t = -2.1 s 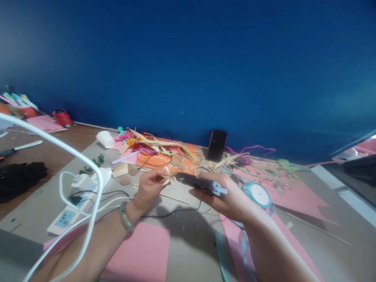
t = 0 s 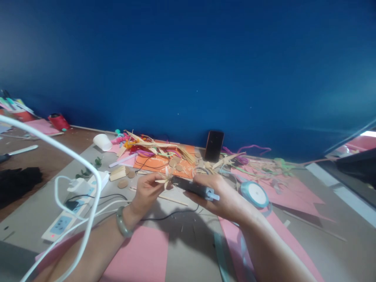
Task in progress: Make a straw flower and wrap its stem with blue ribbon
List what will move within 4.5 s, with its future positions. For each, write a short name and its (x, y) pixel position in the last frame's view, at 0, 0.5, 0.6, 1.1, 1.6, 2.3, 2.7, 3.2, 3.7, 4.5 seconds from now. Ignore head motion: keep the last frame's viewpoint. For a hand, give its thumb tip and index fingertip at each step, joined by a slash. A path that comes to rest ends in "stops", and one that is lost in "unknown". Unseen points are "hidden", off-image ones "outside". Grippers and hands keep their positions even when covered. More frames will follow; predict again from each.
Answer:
straw flower: (165, 179) (165, 179) (165, 179) (165, 177) (164, 174) (165, 173) stops

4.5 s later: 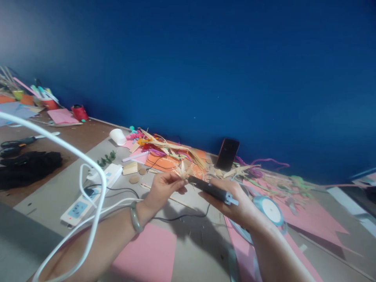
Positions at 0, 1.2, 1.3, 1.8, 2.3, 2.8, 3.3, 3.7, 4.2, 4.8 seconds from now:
black hot glue gun: (210, 190) (213, 183) (212, 183) (209, 186) (215, 179) (200, 183) (204, 187) (212, 179) stops
straw flower: (183, 173) (183, 172) (183, 172) (183, 172) (184, 170) (180, 172) (183, 177) (188, 186) (190, 189) (191, 191)
left hand: (186, 181)/(182, 184) (186, 179)/(183, 181) (186, 179)/(183, 181) (185, 180)/(183, 181) (186, 180)/(181, 181) (184, 179)/(180, 180) (189, 188)/(184, 189) (193, 191)/(185, 195) (193, 194)/(186, 194) (193, 195)/(188, 196)
right hand: (202, 191)/(215, 197) (199, 187)/(203, 190) (199, 188)/(202, 190) (200, 190)/(205, 193) (207, 182)/(213, 186) (211, 193)/(208, 185) (203, 190)/(203, 185) (197, 188)/(195, 190) (198, 189)/(198, 196) (198, 192)/(197, 198)

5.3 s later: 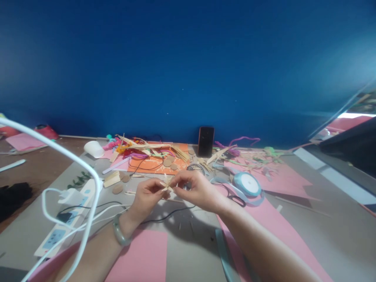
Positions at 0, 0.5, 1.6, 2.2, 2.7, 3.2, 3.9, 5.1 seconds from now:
straw flower: (167, 186) (166, 184) (164, 177) (186, 215) (183, 256) (181, 245) (160, 176) (171, 189)
small straw petal: hidden hidden hidden (143, 186) (143, 186) (141, 175) (172, 177) (175, 184)
left hand: (170, 188)/(165, 189) (169, 186)/(164, 190) (167, 182)/(162, 185) (183, 211)/(184, 212) (173, 257)/(182, 250) (172, 255)/(179, 244) (167, 183)/(165, 185) (167, 191)/(168, 189)
right hand: (176, 188)/(171, 190) (171, 188)/(169, 189) (174, 183)/(171, 183) (176, 176)/(175, 178) (151, 184)/(151, 186) (149, 178)/(150, 180) (178, 182)/(178, 179) (177, 184)/(178, 189)

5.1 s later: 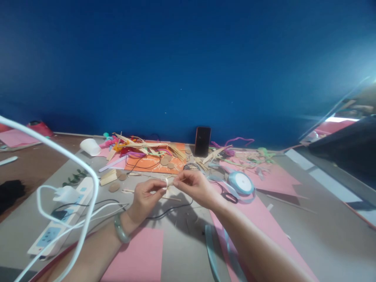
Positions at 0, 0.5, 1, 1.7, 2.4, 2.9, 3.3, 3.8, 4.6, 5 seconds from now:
right hand: (173, 182)/(175, 187) (172, 184)/(174, 188) (172, 185)/(170, 184) (172, 181)/(175, 189) (171, 184)/(171, 187) (173, 182)/(176, 188) (171, 182)/(173, 190) (170, 189)/(169, 187) (171, 187)/(169, 185) (177, 183)/(173, 182)

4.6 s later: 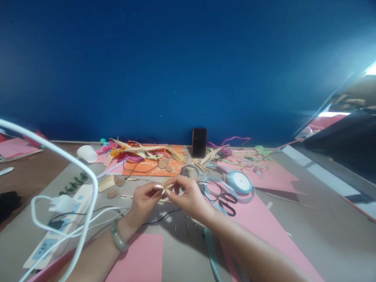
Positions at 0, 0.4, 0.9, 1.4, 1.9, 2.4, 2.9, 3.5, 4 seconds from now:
straw flower: (164, 188) (165, 189) (164, 188) (164, 187) (163, 185) (159, 178) (154, 174) (152, 173) (149, 172)
left hand: (164, 191)/(164, 191) (164, 193)/(166, 197) (164, 192)/(165, 192) (166, 190)/(165, 192) (166, 190)/(164, 193) (164, 185)/(160, 187) (158, 181)/(156, 182) (156, 180)/(155, 182) (156, 178)/(154, 180)
right hand: (168, 191)/(166, 188) (173, 186)/(169, 185) (171, 185)/(172, 190) (171, 184)/(174, 191) (171, 183)/(174, 190) (184, 181)/(184, 181) (196, 185)/(190, 176) (193, 182)/(194, 187) (193, 176)/(192, 176)

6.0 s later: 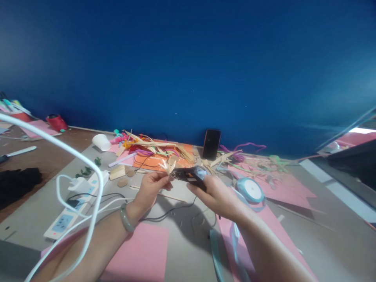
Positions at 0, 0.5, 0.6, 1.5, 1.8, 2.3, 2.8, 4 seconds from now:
right hand: (191, 183)/(199, 192) (190, 184)/(204, 193) (190, 184)/(203, 193) (190, 183)/(204, 192) (191, 183)/(203, 191) (190, 183)/(202, 192) (189, 182)/(198, 190) (187, 182)/(191, 187)

